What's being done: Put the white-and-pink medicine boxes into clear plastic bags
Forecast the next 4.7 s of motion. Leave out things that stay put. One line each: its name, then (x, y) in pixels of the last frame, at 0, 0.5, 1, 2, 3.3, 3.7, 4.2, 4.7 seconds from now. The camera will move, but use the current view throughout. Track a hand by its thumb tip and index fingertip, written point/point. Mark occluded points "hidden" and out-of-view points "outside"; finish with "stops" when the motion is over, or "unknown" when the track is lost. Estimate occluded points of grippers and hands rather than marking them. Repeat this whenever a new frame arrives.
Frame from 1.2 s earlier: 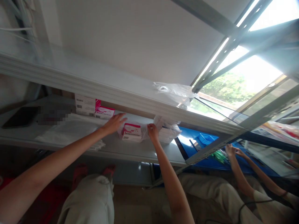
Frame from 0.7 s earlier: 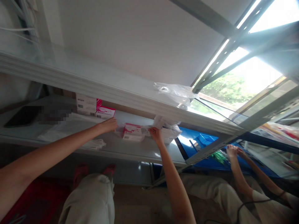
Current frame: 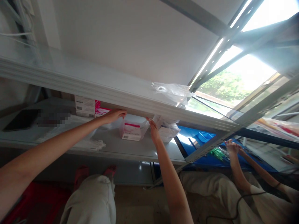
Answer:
white-and-pink medicine boxes: (132, 131) (130, 136) stops
clear plastic bag: (134, 128) (131, 132) (131, 135) stops
left hand: (124, 115)/(124, 118) (139, 120)/(139, 122) (132, 124)/(133, 123) (133, 134)/(135, 129) (128, 128)/(130, 129) (114, 132)/(119, 135) (116, 135)/(120, 138) (125, 156)/(123, 144)
right hand: (150, 122)/(146, 119) (132, 127)/(132, 121) (136, 123)/(131, 125) (135, 126)/(136, 130) (135, 128)/(136, 130) (143, 133)/(144, 136) (145, 134)/(144, 136) (136, 146)/(141, 139)

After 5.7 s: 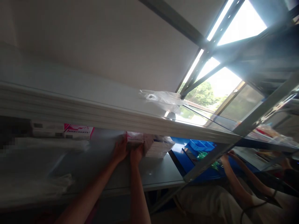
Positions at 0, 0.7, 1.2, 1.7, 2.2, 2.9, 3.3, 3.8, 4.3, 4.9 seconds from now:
clear plastic bag: hidden hidden hidden hidden hidden hidden hidden (4, 170) outside (1, 165)
left hand: (126, 149)/(127, 138) (129, 149)/(128, 137) (127, 152)/(125, 139) (102, 178)/(109, 166) (50, 170)/(48, 172) (7, 143)/(1, 137) (12, 141)/(6, 136) (58, 167)/(52, 168) (51, 165)/(44, 168) (32, 155)/(34, 156)
right hand: (134, 148)/(142, 142) (133, 147)/(140, 141) (134, 147)/(142, 142) (121, 169)/(122, 159) (119, 172)/(121, 162) (119, 173)/(122, 162) (119, 173)/(121, 163) stops

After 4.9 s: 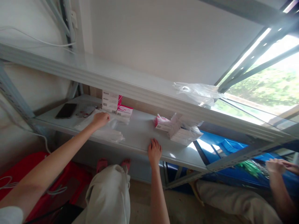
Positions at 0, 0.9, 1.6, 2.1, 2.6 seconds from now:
clear plastic bag: (97, 121) (142, 129) (143, 141) (135, 139) (141, 136)
left hand: (108, 119)/(108, 120) (128, 123)/(127, 125) (135, 131)/(139, 130) (135, 131)/(136, 131) (122, 125)/(126, 122)

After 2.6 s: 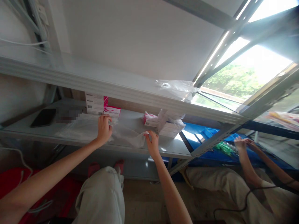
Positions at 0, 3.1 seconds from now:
clear plastic bag: (128, 134) (134, 140)
left hand: (109, 126)/(113, 122) (124, 144)/(131, 135)

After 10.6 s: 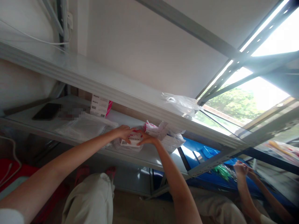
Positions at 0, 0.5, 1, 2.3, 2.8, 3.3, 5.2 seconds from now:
white-and-pink medicine boxes: (132, 139) (130, 141) (129, 141) (130, 142) (129, 143) (128, 142) (129, 145)
left hand: (130, 145)/(136, 128) (124, 147)/(134, 134) (112, 134)/(114, 135) (138, 128)/(139, 132) (140, 128)/(144, 127) (133, 126)/(133, 128) (133, 134)/(132, 138)

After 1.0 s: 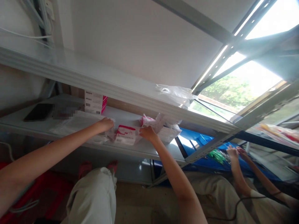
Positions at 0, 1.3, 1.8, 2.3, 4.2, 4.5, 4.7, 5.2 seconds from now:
left hand: (108, 130)/(110, 130) (134, 122)/(135, 126) (135, 121)/(140, 120) (128, 121)/(129, 122) (129, 128)/(128, 132) unknown
right hand: (140, 134)/(139, 134) (130, 128)/(131, 120) (131, 121)/(129, 125) (131, 121)/(125, 126) (131, 128)/(128, 130) (131, 129)/(128, 128) (130, 129)/(127, 129) (140, 134)/(139, 137)

